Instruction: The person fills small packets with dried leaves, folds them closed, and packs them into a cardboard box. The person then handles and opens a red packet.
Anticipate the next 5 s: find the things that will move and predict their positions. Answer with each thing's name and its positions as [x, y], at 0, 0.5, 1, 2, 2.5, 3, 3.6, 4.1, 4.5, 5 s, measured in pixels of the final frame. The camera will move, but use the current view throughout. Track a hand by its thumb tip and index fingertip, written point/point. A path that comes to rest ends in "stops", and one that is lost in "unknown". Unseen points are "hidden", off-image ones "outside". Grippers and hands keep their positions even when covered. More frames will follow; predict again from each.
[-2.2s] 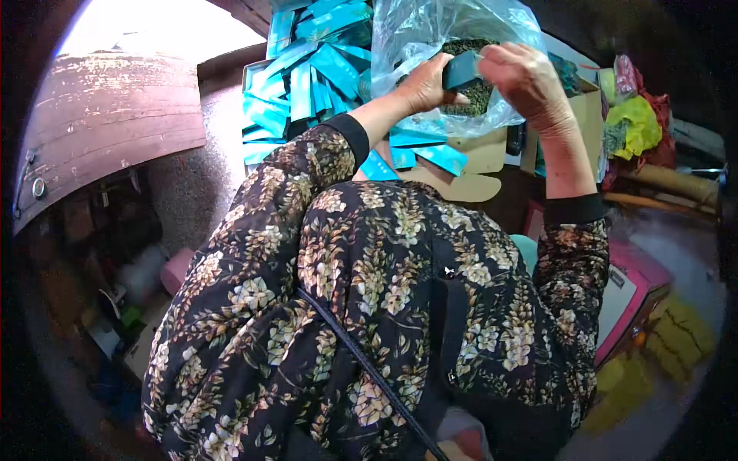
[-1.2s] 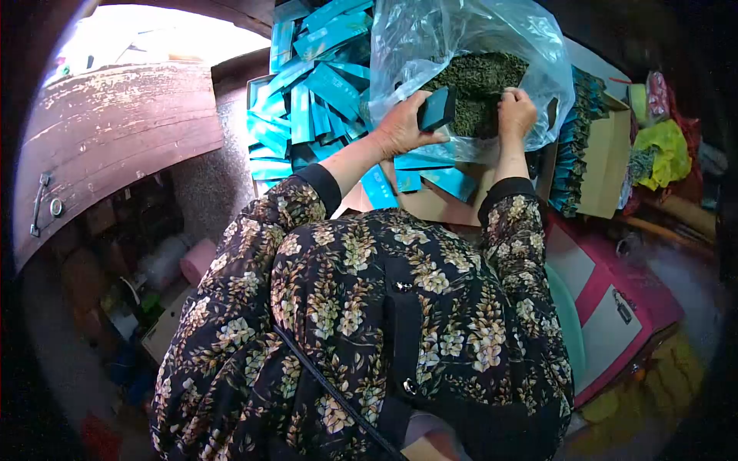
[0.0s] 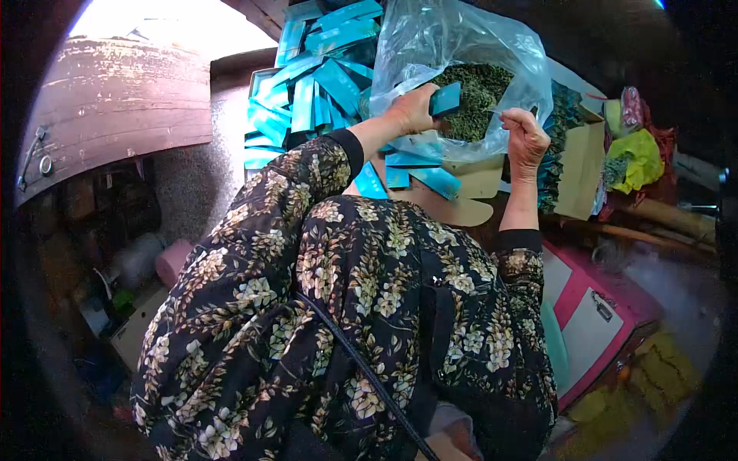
teal packet: [445, 99] [448, 101] [454, 104] [424, 108] [431, 107] [445, 102] [451, 100] [462, 95] [449, 94] [451, 90]
clear plastic spoon: [484, 108] [468, 107] [444, 100] [463, 105] [477, 97] [490, 113] [474, 109] [468, 88] [498, 93] [476, 118]
left hand: [447, 128]/[439, 93] [442, 129]/[439, 94] [450, 134]/[446, 99] [432, 133]/[424, 101] [436, 133]/[430, 98] [444, 133]/[438, 97] [444, 125]/[441, 91] [460, 124]/[458, 86] [455, 122]/[452, 85] [460, 119]/[465, 82]
right hand: [511, 116]/[508, 114] [489, 110]/[485, 107] [467, 103]/[463, 102] [478, 105]/[475, 102] [495, 105]/[493, 100] [514, 122]/[512, 117] [500, 115]/[495, 111] [490, 85]/[488, 88] [527, 103]/[524, 100] [495, 110]/[500, 86]

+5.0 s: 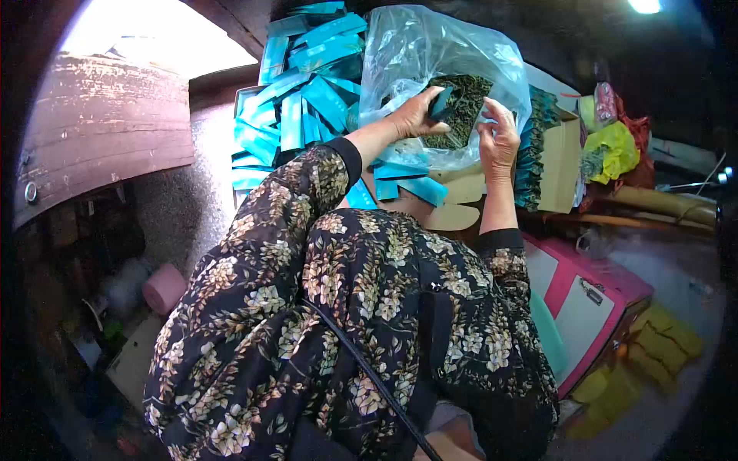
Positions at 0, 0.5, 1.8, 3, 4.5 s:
teal packet: [439, 104] [449, 116] [482, 189] [549, 139] hidden
left hand: [449, 131]/[452, 95] [447, 138]/[461, 105] [420, 147]/[438, 124] [452, 150]/[468, 135] [410, 281]/[397, 269]
right hand: [482, 121]/[487, 98] [474, 120]/[470, 117] [493, 195]/[493, 192] [555, 140]/[554, 137] [559, 324]/[544, 328]

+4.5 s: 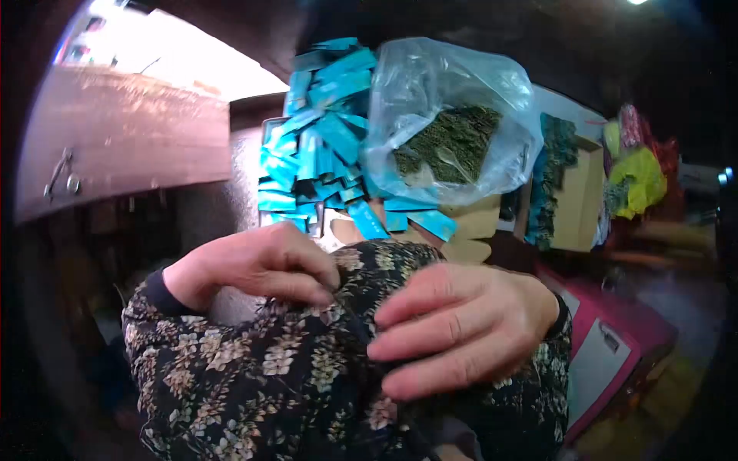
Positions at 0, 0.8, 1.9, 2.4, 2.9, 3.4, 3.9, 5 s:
left hand: [324, 307]/[322, 297] [239, 295]/[259, 278] [139, 217]/[141, 211] [140, 239]/[144, 237] [147, 241]/[154, 240] [110, 309]/[121, 298] [128, 315]/[120, 291] [297, 234]/[298, 227]
right hand: [442, 382]/[410, 379] outside/[373, 443] [241, 374]/[234, 300] [323, 420]/[304, 359] [438, 433]/[419, 387] [491, 447]/[472, 416] [494, 457]/[482, 429] outside

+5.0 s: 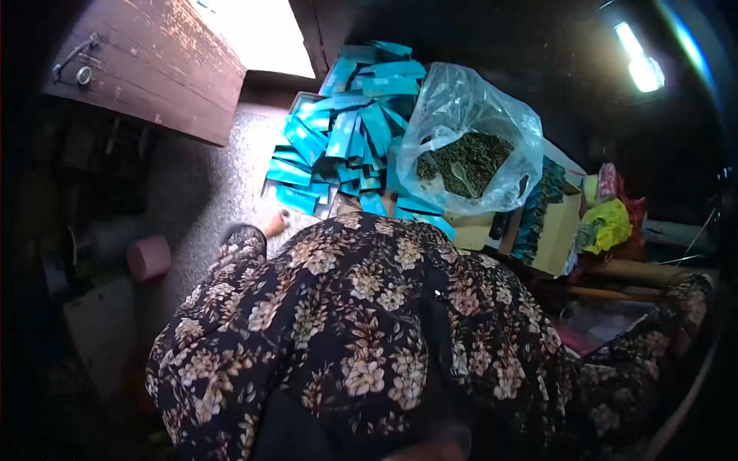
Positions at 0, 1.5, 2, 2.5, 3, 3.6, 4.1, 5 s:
teal packet: [436, 226] [436, 226] [436, 226] [434, 225] [477, 228] [451, 188] [445, 195] [420, 201]
left hand: [286, 223]/[287, 216] [361, 177]/[355, 180] [390, 228]/[391, 224] [398, 229]/[399, 222] [436, 223]/[453, 196] [440, 212]/[456, 175] [439, 220]/[448, 190] [419, 223]/[417, 196]
right hand: [604, 444]/[593, 430] [652, 335]/[660, 325] [458, 248]/[458, 252] [446, 237]/[446, 240] [494, 236]/[494, 238] [467, 203]/[471, 195] [455, 217]/[457, 204] [469, 185]/[473, 179]

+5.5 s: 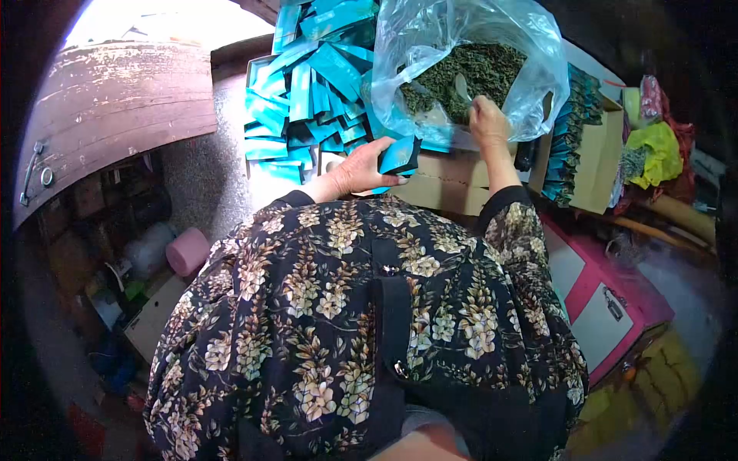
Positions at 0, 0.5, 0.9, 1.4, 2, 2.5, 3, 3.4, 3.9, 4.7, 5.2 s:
teal packet: [399, 156] [401, 158] [405, 155] [418, 128] [424, 90] [430, 82] [433, 82] [447, 91] [457, 80] [442, 64] [429, 75]
clear plastic spoon: [464, 90] [436, 79] [472, 90] [482, 78] [484, 92] [477, 92] [475, 95] [473, 94] [481, 94] [492, 94] [463, 139]
left hand: [403, 183]/[398, 146] [405, 185]/[400, 149] [408, 185]/[405, 148] [421, 158]/[416, 122] [428, 122]/[419, 87] [432, 114]/[428, 75] [429, 112]/[428, 76] [438, 114]/[442, 79] [463, 105]/[466, 73] [447, 93]/[441, 61] [440, 108]/[434, 72]
right hand: [472, 108]/[474, 105] [447, 86]/[443, 84] [482, 99]/[480, 97] [496, 90]/[495, 83] [508, 116]/[500, 102] [499, 113]/[491, 102] [502, 113]/[492, 104] [491, 100]/[481, 98] [461, 71]/[463, 72] [518, 96]/[509, 87] [473, 144]/[467, 138]

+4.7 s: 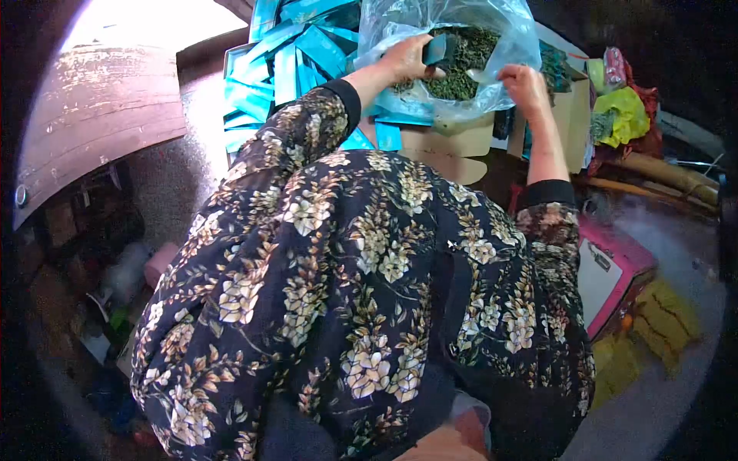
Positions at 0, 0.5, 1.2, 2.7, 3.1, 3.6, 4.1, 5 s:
teal packet: [436, 50] [427, 58] [425, 75] [434, 67] [435, 67] [447, 74] [464, 68] [427, 66]
clear plastic spoon: [481, 76] [454, 121] [467, 82] [477, 74] [476, 76] [468, 73] [464, 81] [459, 91]
left hand: [442, 75]/[434, 47] [440, 87]/[430, 56] [435, 103]/[426, 74] [439, 92]/[430, 62] [438, 92]/[432, 64] [442, 95]/[441, 69] [466, 93]/[459, 64] [440, 94]/[432, 59]
right hand: [508, 75]/[499, 68] [465, 123]/[459, 118] [478, 85]/[474, 85] [500, 87]/[495, 78] [498, 83]/[493, 76] [482, 76]/[478, 77] [487, 55]/[485, 59] [472, 92]/[470, 92]

